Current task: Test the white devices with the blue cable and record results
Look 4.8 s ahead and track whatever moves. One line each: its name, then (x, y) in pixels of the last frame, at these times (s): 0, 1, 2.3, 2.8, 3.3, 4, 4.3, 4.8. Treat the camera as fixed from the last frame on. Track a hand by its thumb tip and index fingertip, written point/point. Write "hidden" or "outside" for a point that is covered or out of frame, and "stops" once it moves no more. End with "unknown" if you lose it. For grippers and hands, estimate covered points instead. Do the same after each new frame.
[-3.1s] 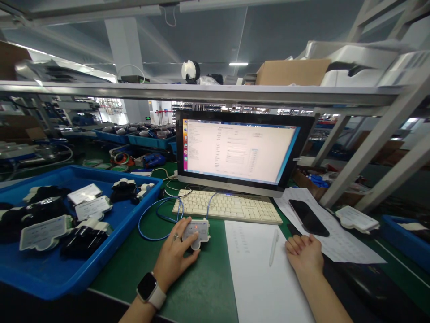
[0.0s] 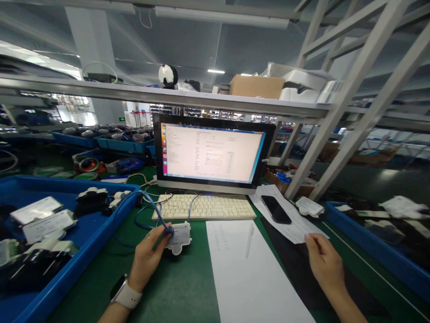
blue cable: (140, 206) (137, 212) (135, 212) (127, 205) (130, 207) stops
white pen: (249, 240) (249, 240) (249, 240) (250, 239) (252, 226) (240, 246) stops
black computer mouse: hidden (309, 252) (317, 259) (312, 258) stops
left hand: (169, 238)/(171, 225) (168, 240)/(172, 228) (169, 239)/(172, 228) (153, 235)/(151, 224) (156, 234)/(155, 224) stops
right hand: (306, 236)/(304, 242) (300, 252)/(301, 237) (313, 260)/(305, 254) (246, 233)/(258, 244) (235, 228)/(239, 233) (225, 247)/(229, 255) stops

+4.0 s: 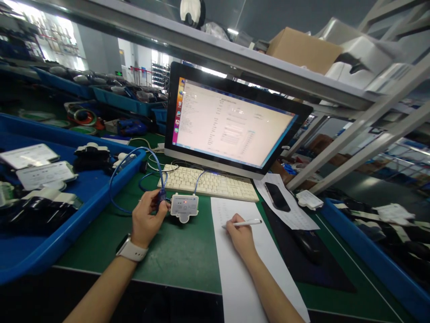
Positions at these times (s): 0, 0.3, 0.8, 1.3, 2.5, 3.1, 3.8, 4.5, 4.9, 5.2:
white pen: (243, 223) (244, 223) (243, 223) (244, 223) (257, 220) (257, 221) (254, 222) (249, 226) stops
right hand: (229, 223)/(231, 230) (229, 223)/(232, 230) (229, 223)/(233, 230) (230, 221)/(235, 229) (247, 215)/(245, 220) (246, 216)/(245, 221) (241, 219)/(244, 222) (237, 223)/(241, 230) stops

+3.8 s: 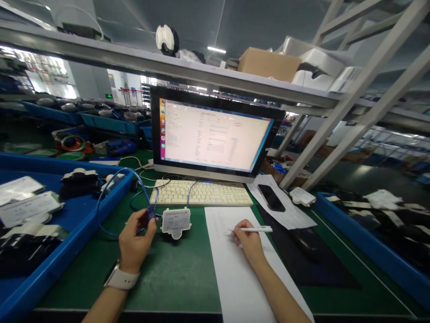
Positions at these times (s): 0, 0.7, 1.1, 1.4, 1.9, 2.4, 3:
right hand: (237, 229)/(241, 232) (234, 233)/(239, 240) (234, 233)/(239, 240) (235, 233)/(240, 240) (236, 233)/(241, 240) (238, 233)/(242, 240) (244, 224)/(249, 233)

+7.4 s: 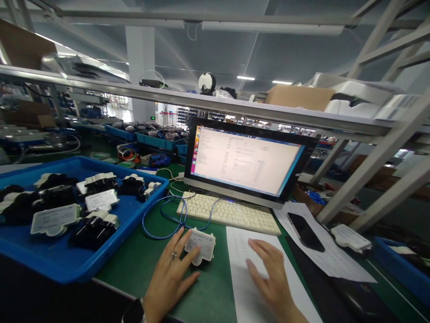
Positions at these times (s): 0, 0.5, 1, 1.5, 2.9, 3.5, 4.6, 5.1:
left hand: (192, 268)/(200, 248) (193, 259)/(200, 246) (193, 254)/(199, 242) stops
right hand: (251, 262)/(249, 245) (308, 242)/(310, 260) (312, 247)/(315, 267) stops

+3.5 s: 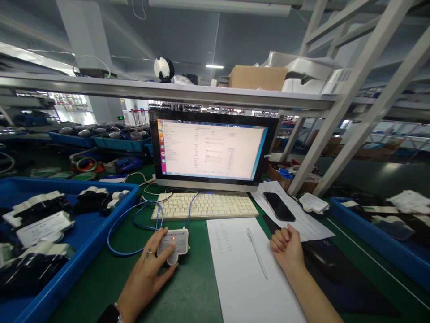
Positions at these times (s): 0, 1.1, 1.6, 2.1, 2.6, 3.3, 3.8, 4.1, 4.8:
blue cable: (135, 227) (135, 227) (135, 227) (135, 227) (135, 227) (135, 224) (128, 209) (135, 207) (134, 212)
right hand: (284, 223)/(289, 240) (284, 224)/(289, 241) (284, 224)/(289, 241) (285, 224)/(289, 241) (285, 225)/(289, 241) (284, 224)/(289, 241) (284, 224)/(288, 240) (286, 227)/(291, 244) (317, 261)/(315, 246)

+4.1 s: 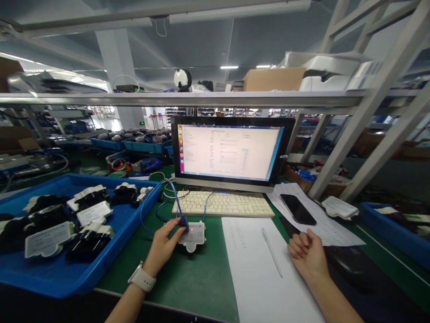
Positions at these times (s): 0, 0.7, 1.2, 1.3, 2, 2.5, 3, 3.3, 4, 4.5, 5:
blue cable: (160, 199) (159, 204) (159, 204) (158, 204) (158, 204) (158, 205) (158, 205) (148, 209) (148, 204) stops
white pen: (272, 252) (272, 252) (272, 252) (272, 252) (272, 252) (272, 252) (272, 252) (272, 252) (298, 257) (273, 267) (259, 241)
black computer mouse: (348, 266) (352, 269) (344, 266) (344, 266) (345, 268) (345, 268) (346, 267) (336, 268) (339, 261) stops
left hand: (184, 227)/(185, 220) (183, 234)/(185, 224) (183, 235)/(185, 224) (183, 235)/(185, 224) (183, 234)/(185, 224) (183, 235)/(185, 224) (183, 235)/(185, 225) (179, 233)/(177, 224) (173, 231)/(171, 224) stops
right hand: (304, 228)/(308, 245) (339, 266)/(338, 252) (335, 267)/(330, 248) (336, 267)/(330, 249) (336, 268)/(330, 249) (335, 267)/(330, 249) (336, 267)/(331, 248) (316, 259)/(320, 258) (271, 249)/(268, 249) (261, 263)/(254, 245) (240, 235)/(240, 238)

